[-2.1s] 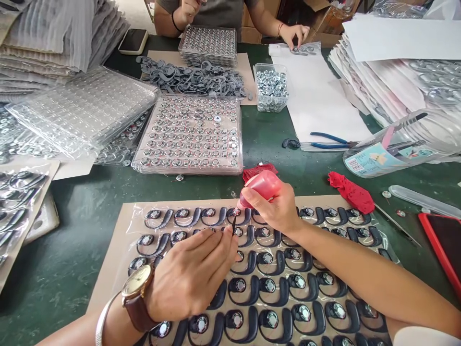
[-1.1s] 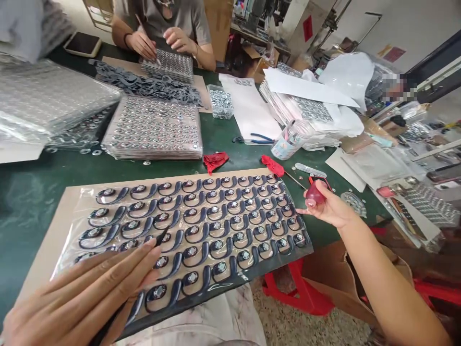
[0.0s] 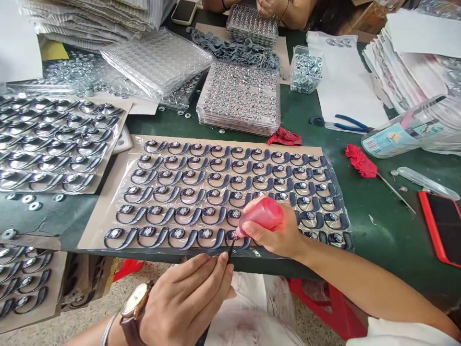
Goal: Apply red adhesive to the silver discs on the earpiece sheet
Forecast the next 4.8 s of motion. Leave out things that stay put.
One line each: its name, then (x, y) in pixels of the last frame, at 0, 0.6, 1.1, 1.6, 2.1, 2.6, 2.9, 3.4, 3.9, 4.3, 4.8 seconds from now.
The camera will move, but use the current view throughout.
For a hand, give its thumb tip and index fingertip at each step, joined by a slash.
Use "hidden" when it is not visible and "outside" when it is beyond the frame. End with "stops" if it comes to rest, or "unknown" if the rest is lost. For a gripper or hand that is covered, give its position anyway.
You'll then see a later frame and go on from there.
red glue squeeze bottle: (261, 216) (269, 209) (266, 208) (268, 210) (272, 216) (263, 214) (292, 197) (290, 176) (262, 188) (262, 188) (264, 184)
black tweezers: (223, 272) (222, 271) (222, 271) (218, 270) (201, 269) (220, 272) (222, 269) (224, 262) (227, 242) stops
left hand: (225, 289)/(235, 273) (221, 285)/(233, 273) (222, 285)/(233, 272) (225, 278)/(234, 265) (217, 262)/(228, 257) (224, 283)/(233, 270) (227, 285)/(234, 268) (230, 272)/(237, 258) (229, 255)/(238, 240) (226, 256)/(234, 241) (227, 251)/(234, 240)
right hand: (243, 227)/(247, 229) (249, 215)/(250, 217) (246, 214)/(248, 223) (248, 215)/(252, 226) (249, 225)/(258, 225) (242, 226)/(243, 217) (275, 204)/(269, 204) (277, 184)/(275, 190) (245, 198)/(247, 196) (244, 196)/(247, 198) (246, 188)/(248, 198)

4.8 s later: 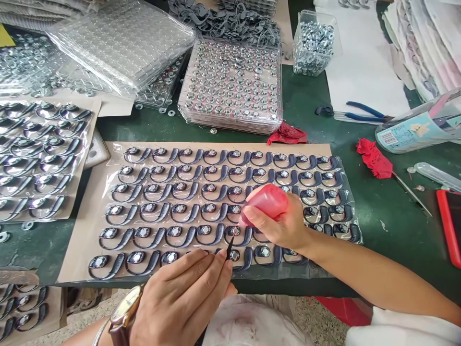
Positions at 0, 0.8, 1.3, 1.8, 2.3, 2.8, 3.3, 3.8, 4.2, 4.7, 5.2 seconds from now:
red glue squeeze bottle: (265, 204) (268, 204) (266, 208) (287, 198) (266, 177) (263, 183) (266, 179) (268, 181) (264, 187) (276, 162) (262, 163)
black tweezers: (221, 272) (216, 275) (202, 279) (199, 280) (218, 249) (226, 240) (225, 240) (221, 239) (203, 230) (211, 241) (227, 214)
left hand: (224, 287)/(232, 271) (222, 279)/(232, 269) (217, 267)/(231, 260) (210, 266)/(228, 260) (224, 259)/(234, 242) (230, 256)/(237, 242) (228, 257)/(237, 241) (223, 248)/(235, 233) (215, 225)/(232, 219) (221, 236)/(234, 227) (229, 232)/(236, 218)
right hand: (244, 212)/(247, 220) (247, 211)/(249, 221) (244, 216)/(247, 221) (274, 213)/(270, 216) (246, 191)/(247, 185) (241, 194)/(245, 191) (243, 188)/(246, 188) (246, 186)/(251, 194) (241, 198)/(246, 197) (258, 181)/(261, 184) (242, 174)/(243, 165)

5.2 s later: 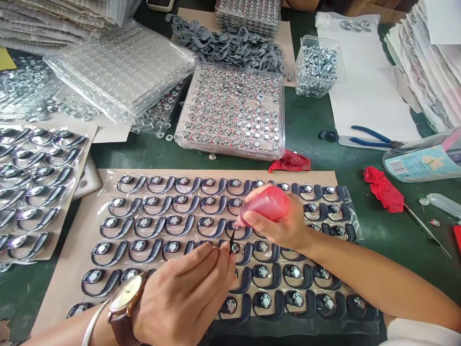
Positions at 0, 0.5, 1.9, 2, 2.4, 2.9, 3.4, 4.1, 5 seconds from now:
red glue squeeze bottle: (266, 205) (270, 201) (273, 193) (274, 188) (266, 175) (265, 176) (268, 174) (270, 174) (268, 155)
black tweezers: (226, 263) (228, 263) (202, 264) (201, 266) (223, 236) (227, 232) (227, 232) (218, 240) (215, 218)
left hand: (227, 288)/(236, 268) (231, 288)/(238, 271) (207, 259)/(229, 252) (208, 260)/(230, 251) (221, 248)/(236, 232) (226, 254)/(240, 235) (224, 251)/(240, 234) (225, 242)/(238, 229) (219, 220)/(233, 208)
right hand: (243, 218)/(245, 205) (247, 209)/(249, 204) (256, 208)/(254, 209) (260, 204)/(256, 206) (246, 184)/(249, 187) (245, 185)/(247, 184) (248, 180)/(249, 183) (251, 179)/(253, 191) (245, 165)/(252, 169)

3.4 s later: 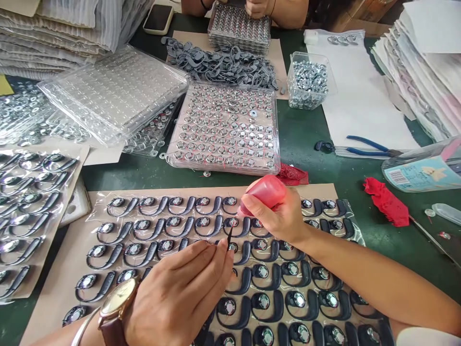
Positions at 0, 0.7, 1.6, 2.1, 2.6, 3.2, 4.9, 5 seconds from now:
red glue squeeze bottle: (264, 194) (266, 195) (263, 176) (256, 183) (264, 180) (263, 181) hidden (316, 173)
black tweezers: (222, 261) (212, 272) (209, 246) (224, 230) (223, 231) (217, 236) (258, 233) (260, 230)
left hand: (219, 285)/(236, 263) (220, 274)/(233, 258) (213, 248)/(228, 234) (220, 254)/(233, 237) (217, 251)/(234, 234) (217, 246)/(233, 231) (260, 249)/(271, 232) (263, 244)/(273, 228)
right hand: (243, 202)/(245, 204) (246, 201)/(249, 213) (239, 188)/(247, 190) (235, 191)/(239, 191) (240, 187)/(245, 188) (240, 186)/(245, 189) unknown

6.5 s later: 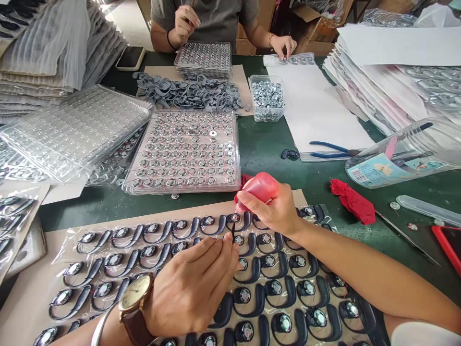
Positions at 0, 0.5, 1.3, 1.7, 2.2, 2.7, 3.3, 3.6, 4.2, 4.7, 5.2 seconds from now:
red glue squeeze bottle: (258, 189) (262, 190) (282, 203) (277, 211) (266, 220) (271, 214) (271, 212) (272, 214) (268, 218) (285, 224) (279, 239)
black tweezers: (230, 249) (218, 260) (199, 270) (225, 283) (235, 281) (234, 281) (231, 281) (226, 284) (201, 291) (203, 310) (236, 319)
left hand: (229, 275)/(241, 254) (221, 259)/(237, 245) (217, 248)/(232, 243) (228, 300)/(240, 279) (239, 320)/(246, 290) (235, 325)/(246, 291) (231, 319)/(245, 286) (230, 311)/(244, 285) (218, 276)/(235, 269) (222, 285)/(240, 281) outside/(246, 329)
right hand: (239, 195)/(243, 206) (244, 192)/(249, 205) (274, 221)/(270, 222) (260, 218)/(262, 225) (245, 233)/(248, 232) (252, 224)/(254, 228) (252, 218)/(255, 229) (254, 220)/(258, 231) (248, 232)/(251, 231) (278, 236)/(271, 240) (258, 253)/(260, 251)

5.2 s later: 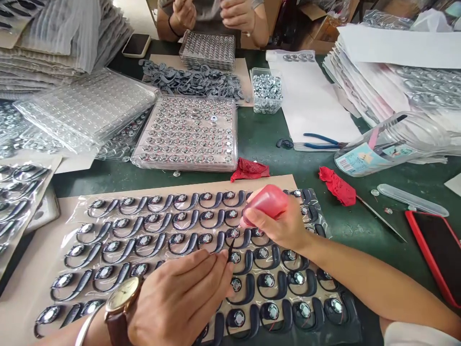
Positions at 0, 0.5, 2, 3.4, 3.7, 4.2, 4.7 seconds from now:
red glue squeeze bottle: (265, 205) (258, 211) (265, 205) (268, 231) (261, 238) (266, 231) (265, 228)
black tweezers: (225, 268) (227, 265) (219, 273) (223, 301) (230, 297) stops
left hand: (220, 296)/(233, 275) (226, 299)/(237, 273) (222, 283)/(236, 264) (221, 334)/(233, 309) (229, 338)/(235, 313) (228, 343)/(237, 315) (228, 338)/(237, 314)
right hand: (246, 214)/(249, 216) (236, 226)/(243, 221) (245, 214)/(248, 219) (247, 245)/(252, 250) (241, 255)/(244, 248) (244, 245)/(248, 241) (244, 241)/(249, 244)

